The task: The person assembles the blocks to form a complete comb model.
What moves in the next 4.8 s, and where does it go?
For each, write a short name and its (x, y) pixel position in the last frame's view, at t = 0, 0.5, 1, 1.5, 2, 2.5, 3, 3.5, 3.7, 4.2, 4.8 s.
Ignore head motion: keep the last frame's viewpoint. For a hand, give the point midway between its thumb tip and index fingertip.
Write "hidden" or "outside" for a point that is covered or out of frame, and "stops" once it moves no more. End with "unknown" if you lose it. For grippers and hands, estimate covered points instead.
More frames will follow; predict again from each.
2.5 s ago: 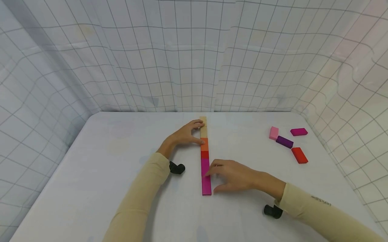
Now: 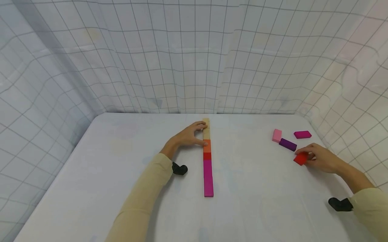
red block: (302, 158) (301, 157) (297, 148) (278, 135) (257, 127) (238, 120) (224, 120) (217, 119) stops
right hand: (293, 159) (292, 159) (288, 149) (269, 136) (250, 128) (231, 121) (217, 121) (211, 120) (210, 120) (209, 121) (215, 117)

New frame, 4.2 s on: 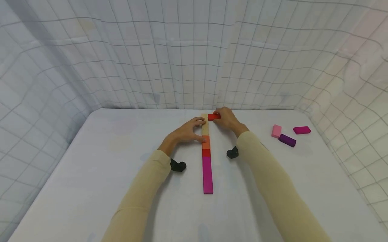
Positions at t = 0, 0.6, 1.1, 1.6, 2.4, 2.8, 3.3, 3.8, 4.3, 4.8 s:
purple block: (287, 141) (287, 141) (287, 141) (287, 141) (287, 141) (288, 141) (288, 140) (289, 135) (280, 128) (263, 125)
right hand: (207, 117) (214, 114) (230, 112) (246, 114) (269, 128) (278, 139) (278, 142) (280, 136) (269, 131) (254, 127)

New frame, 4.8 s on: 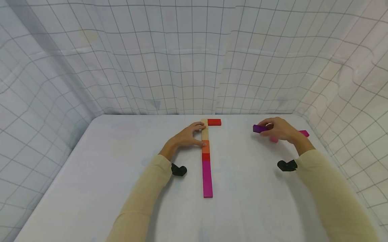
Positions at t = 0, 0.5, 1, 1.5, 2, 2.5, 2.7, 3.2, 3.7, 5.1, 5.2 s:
purple block: (261, 128) (243, 127) (229, 127) (219, 128) (216, 128) stops
right hand: (252, 131) (235, 129) (221, 128) (212, 130) (209, 130) (208, 130) (208, 130) (208, 130) (208, 130) (247, 126) (251, 127)

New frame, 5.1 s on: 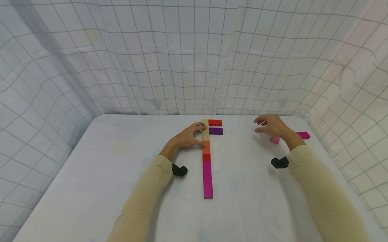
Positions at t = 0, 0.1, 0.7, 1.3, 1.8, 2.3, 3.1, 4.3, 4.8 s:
light pink block: (275, 139) (275, 139) (275, 136) (275, 137) (271, 136) (256, 135) (232, 138) (218, 141) (217, 141)
right hand: (248, 127) (252, 127) (264, 137) (267, 138) (260, 137) (247, 136) (224, 138) (210, 142) (210, 142)

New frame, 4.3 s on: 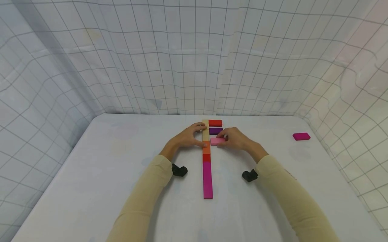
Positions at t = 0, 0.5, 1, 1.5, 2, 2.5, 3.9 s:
right hand: (211, 142) (210, 143) (209, 142) (215, 141) (229, 135) (249, 129) (291, 137)

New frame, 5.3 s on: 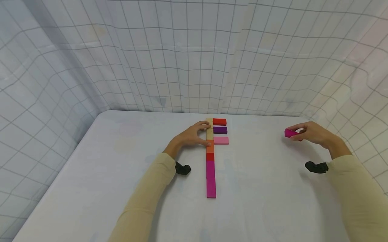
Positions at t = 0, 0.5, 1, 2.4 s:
magenta block: (293, 134) (278, 134) (258, 140) (223, 150)
right hand: (282, 135) (267, 135) (248, 141) (213, 151)

